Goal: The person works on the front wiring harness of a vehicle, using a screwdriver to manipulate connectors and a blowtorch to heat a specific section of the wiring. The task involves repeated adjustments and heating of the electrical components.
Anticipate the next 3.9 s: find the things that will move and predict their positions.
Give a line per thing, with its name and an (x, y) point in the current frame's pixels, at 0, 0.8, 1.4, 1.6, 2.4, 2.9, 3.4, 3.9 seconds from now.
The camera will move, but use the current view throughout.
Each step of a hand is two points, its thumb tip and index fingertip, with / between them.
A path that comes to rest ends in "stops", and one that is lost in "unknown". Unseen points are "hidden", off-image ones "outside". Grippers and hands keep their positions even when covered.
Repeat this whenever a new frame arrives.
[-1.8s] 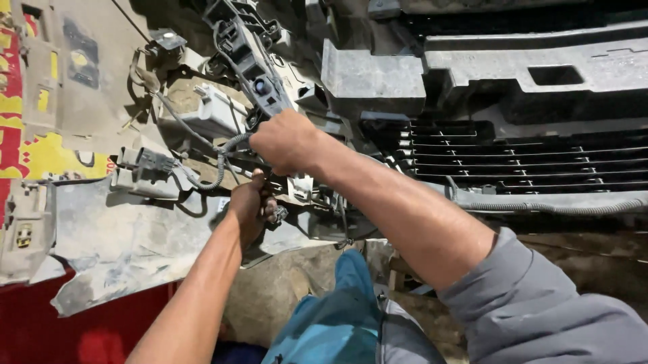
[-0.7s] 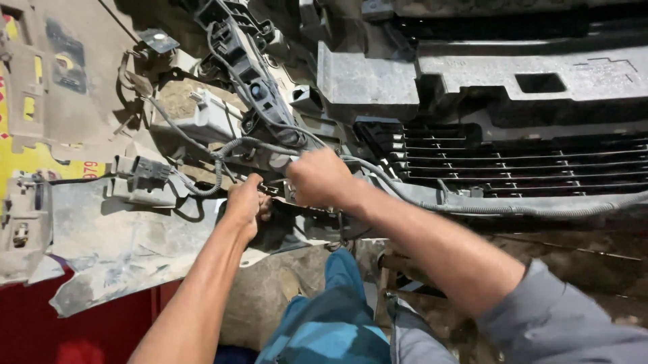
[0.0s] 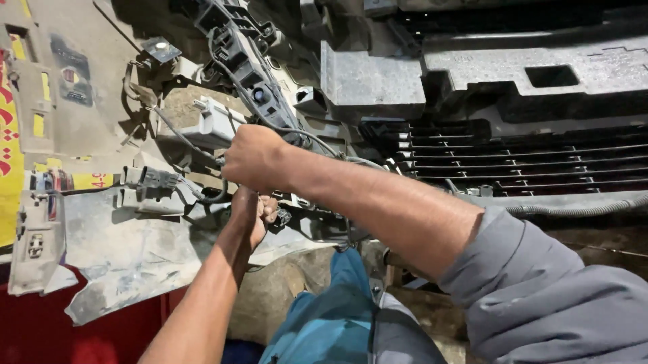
long dark screwdriver: (288, 187) (287, 190) (286, 190) (285, 189) (275, 194) hidden hidden hidden
left hand: (260, 181)/(269, 187) (266, 183)/(267, 190) (267, 182)/(267, 189) (267, 183)/(268, 191) (270, 172)/(275, 189) (266, 178)/(279, 188) (265, 173)/(278, 181) (275, 175)/(283, 183)
right hand: (261, 169)/(258, 175) (296, 197)/(296, 198) (292, 192)/(287, 191) (289, 192)/(287, 194) (284, 199)/(289, 205) (286, 201)/(285, 195) (284, 205)/(285, 193) (287, 194)/(286, 186)

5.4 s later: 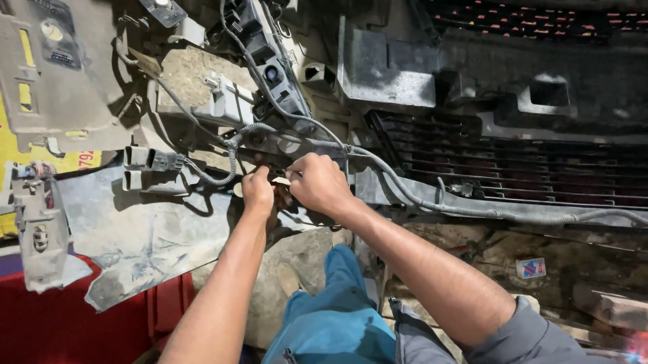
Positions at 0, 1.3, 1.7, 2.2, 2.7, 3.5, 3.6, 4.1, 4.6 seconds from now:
left hand: (266, 170)/(275, 176) (263, 158)/(271, 174) (261, 143)/(265, 164) (263, 152)/(276, 159) (264, 160)/(276, 166) (267, 162)/(280, 169) (266, 163)/(279, 170) (259, 149)/(282, 149) (260, 148)/(282, 146)
right hand: (292, 174)/(289, 167) (288, 176)/(290, 176) (291, 178)/(292, 176) (293, 177)/(288, 174) (299, 171)/(291, 173) (293, 177)/(291, 180) (293, 176)/(290, 179) (284, 185)/(291, 184) (289, 187)/(298, 187)

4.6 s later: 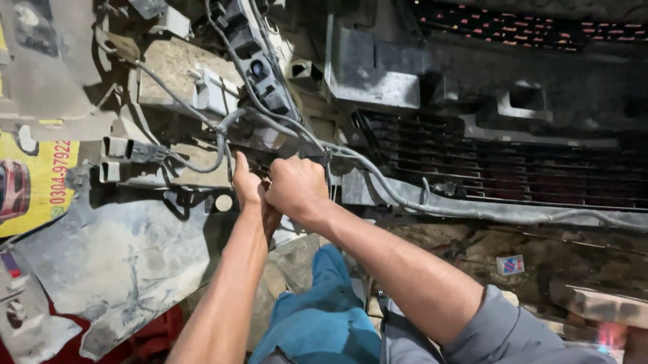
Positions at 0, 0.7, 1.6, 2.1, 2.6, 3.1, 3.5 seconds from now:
long dark screwdriver: hidden hidden (275, 172) (302, 175) (429, 283) (390, 281) (393, 306)
car front bumper with grille and wiring: (373, 131) (376, 134) (374, 139) (382, 133) (378, 151) (385, 141) (385, 159)
left hand: (243, 145)/(266, 143) (245, 156)/(272, 159) (250, 164)/(268, 172) (250, 149)/(272, 159) (243, 154)/(265, 158) (247, 151)/(257, 152) (253, 161)/(251, 157)
right hand: (272, 184)/(281, 185) (276, 181)/(281, 181) (287, 189)/(288, 183) (310, 181)/(308, 171) (425, 225)/(432, 224) (415, 244)/(422, 245) (444, 281)/(448, 275)

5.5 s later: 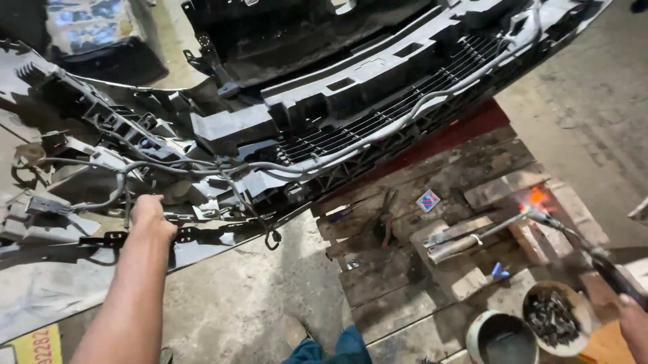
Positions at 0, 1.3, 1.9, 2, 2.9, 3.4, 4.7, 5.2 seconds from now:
gas blowtorch with yellow hose: hidden (329, 147) (274, 144) (262, 147) (254, 158) (246, 163) (238, 170) (238, 170)
car front bumper with grille and wiring: (289, 147) (278, 135) (268, 137) (263, 133) (270, 140) stops
left hand: (162, 194)/(159, 198) (169, 188)/(175, 199) (133, 189)/(145, 188) (133, 194)/(142, 205) (121, 188)/(139, 218) (120, 185)/(136, 213) (113, 185)/(128, 220) (119, 186)/(134, 218)

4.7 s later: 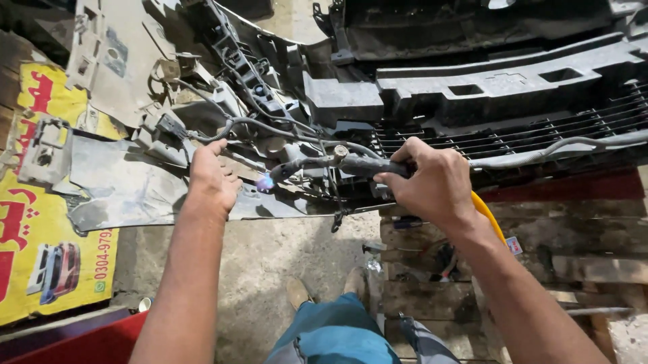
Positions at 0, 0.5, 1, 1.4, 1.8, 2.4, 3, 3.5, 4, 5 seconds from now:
gas blowtorch with yellow hose: (349, 163) (350, 165) (548, 229) outside outside outside outside outside hidden hidden
blue-handled screwdriver: (413, 222) (413, 222) (413, 222) (413, 222) (413, 222) (413, 222) (413, 222) (413, 222) (385, 196) (296, 113)
car front bumper with grille and wiring: (375, 133) (376, 134) (382, 141) (372, 121) (359, 117) (365, 117) (370, 117) (368, 130) (367, 118) (367, 116)
left hand: (226, 130)/(221, 161) (229, 131)/(225, 161) (242, 130)/(239, 136) (235, 141)/(234, 141) (219, 166)/(229, 150) unknown
right hand: (389, 178)/(399, 159) (385, 182)/(398, 167) (573, 248)/(613, 245) outside outside outside outside (372, 165)/(373, 160) (412, 229)/(414, 224) (297, 124)/(296, 115)

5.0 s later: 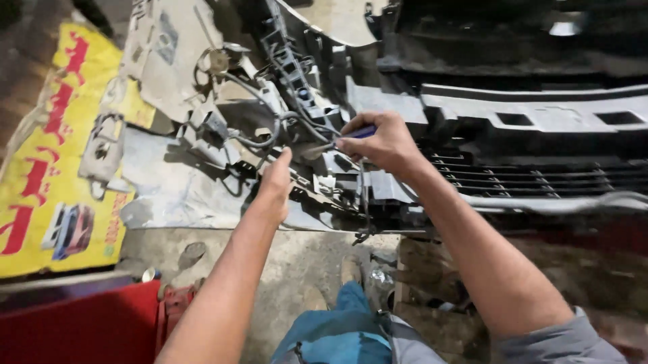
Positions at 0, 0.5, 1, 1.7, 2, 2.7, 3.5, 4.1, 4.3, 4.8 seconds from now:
blue-handled screwdriver: (342, 140) (327, 156) (322, 161) (308, 173) (309, 171) (317, 176) (318, 175) (315, 181) stops
left hand: (288, 146)/(280, 165) (290, 141)/(266, 164) (293, 139)/(265, 166) (286, 137)/(276, 164) (291, 133)/(273, 156) (290, 151)/(292, 170) (285, 161)/(285, 176) (284, 162)/(285, 177) (285, 158)/(285, 174) (285, 155)/(287, 172)
right hand: (342, 152)/(341, 141) (329, 159)/(323, 151) (324, 169)/(319, 159) (316, 178)/(320, 180) (316, 181)/(320, 183) (318, 175)/(321, 176) (324, 181)/(328, 184) (322, 184)/(325, 189) (321, 185)/(325, 189) (324, 191)/(324, 192)

